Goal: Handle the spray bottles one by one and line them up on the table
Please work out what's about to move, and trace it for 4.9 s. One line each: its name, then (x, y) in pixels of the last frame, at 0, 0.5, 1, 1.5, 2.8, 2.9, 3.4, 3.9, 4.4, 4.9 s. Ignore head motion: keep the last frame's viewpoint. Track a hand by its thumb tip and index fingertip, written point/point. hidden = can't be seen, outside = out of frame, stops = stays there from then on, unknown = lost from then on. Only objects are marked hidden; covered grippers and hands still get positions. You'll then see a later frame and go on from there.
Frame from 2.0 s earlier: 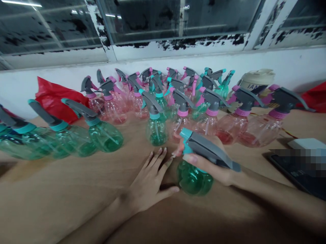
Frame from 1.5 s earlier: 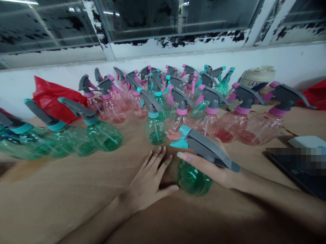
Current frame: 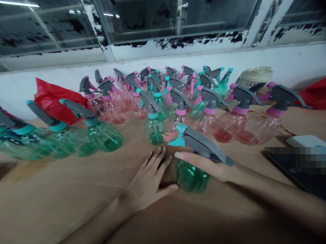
green spray bottle: (194, 165) (194, 164) (194, 165) (196, 166) (194, 165) (194, 165) (196, 164) (196, 165) (184, 167) (129, 164)
right hand: (178, 158)/(170, 143) (177, 156)/(172, 149) (177, 157)/(170, 145) (180, 156)/(178, 154) (179, 158)/(174, 152) (179, 157)/(174, 150) (178, 160)/(176, 147) (178, 163)/(178, 143) (163, 159)/(168, 150) (100, 175)/(103, 139)

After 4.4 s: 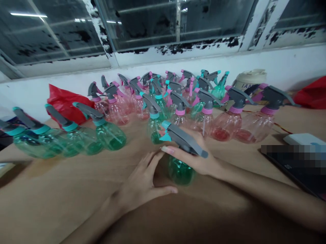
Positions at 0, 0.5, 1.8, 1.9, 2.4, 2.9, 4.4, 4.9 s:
green spray bottle: (182, 159) (135, 158) (130, 127) stops
green spray bottle: (156, 123) (156, 123) (156, 123) (154, 131) (175, 162) (199, 161) (194, 148) (194, 149)
left hand: (175, 190)/(166, 148) (140, 170)/(128, 150) (130, 140)/(118, 127) (134, 145)/(123, 130) (183, 179)/(168, 149) (208, 185)/(191, 150) (179, 179)/(175, 149) (179, 178)/(176, 149)
right hand: (163, 152)/(168, 145) (110, 166)/(112, 136) (144, 108)/(150, 107) (145, 112)/(150, 110) (166, 161)/(175, 153) (186, 161)/(178, 142) (182, 137)/(176, 128) (184, 139)/(175, 131)

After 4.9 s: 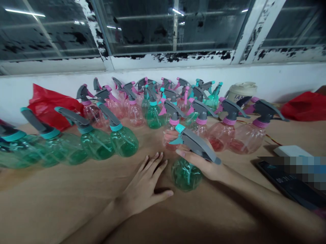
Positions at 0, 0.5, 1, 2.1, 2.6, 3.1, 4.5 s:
right hand: (177, 153)/(169, 143) (176, 154)/(172, 144) (176, 152)/(172, 144) (177, 153)/(173, 142) (176, 150)/(177, 147) (176, 154)/(172, 138) (175, 152)/(172, 140)

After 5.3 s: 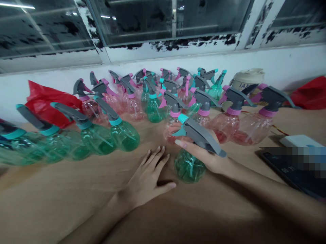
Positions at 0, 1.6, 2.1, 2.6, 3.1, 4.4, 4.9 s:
green spray bottle: (192, 155) (193, 160) (193, 162) (164, 147) (147, 130) (148, 126) (148, 126)
pink spray bottle: (174, 121) (174, 121) (174, 121) (174, 121) (174, 121) (174, 122) (181, 152)
left hand: (175, 186)/(169, 155) (177, 186)/(170, 156) (177, 186)/(170, 157) (154, 194)/(152, 167) (147, 194)/(146, 169) (165, 185)/(170, 171) (178, 178)/(166, 148)
right hand: (177, 145)/(171, 130) (182, 159)/(178, 146) (193, 183)/(198, 148) (161, 161)/(171, 139) (143, 139)/(154, 124) (168, 125)/(180, 116) (177, 162)/(190, 145)

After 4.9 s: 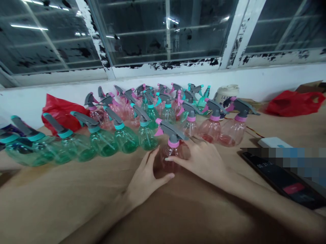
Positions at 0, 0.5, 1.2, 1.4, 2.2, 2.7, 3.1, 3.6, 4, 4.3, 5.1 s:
pink spray bottle: (173, 150) (183, 169) (183, 153) (181, 149) (180, 146) stops
left hand: (170, 173)/(161, 148) (184, 190)/(176, 159) (176, 186)/(172, 156) (173, 183)/(170, 157) stops
right hand: (168, 157)/(180, 145) (174, 166)/(170, 138) (174, 142)/(170, 138) (173, 139)/(169, 135) (173, 138)/(176, 141) (171, 141)/(169, 133) (172, 143)/(168, 132) (172, 143)/(168, 133) (173, 140)/(172, 143) (171, 143)/(168, 137) (171, 144)/(167, 133)

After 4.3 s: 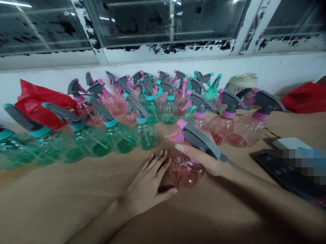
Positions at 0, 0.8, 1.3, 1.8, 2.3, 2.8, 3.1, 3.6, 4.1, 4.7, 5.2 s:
right hand: (177, 149)/(172, 140) (177, 149)/(171, 134) (177, 146)/(174, 143) (177, 147)/(172, 138) (176, 148)/(171, 135) (177, 149)/(172, 136) (176, 145)/(175, 146) (178, 152)/(172, 136) (178, 153)/(171, 136) (177, 147)/(176, 149) (178, 156)/(171, 141)

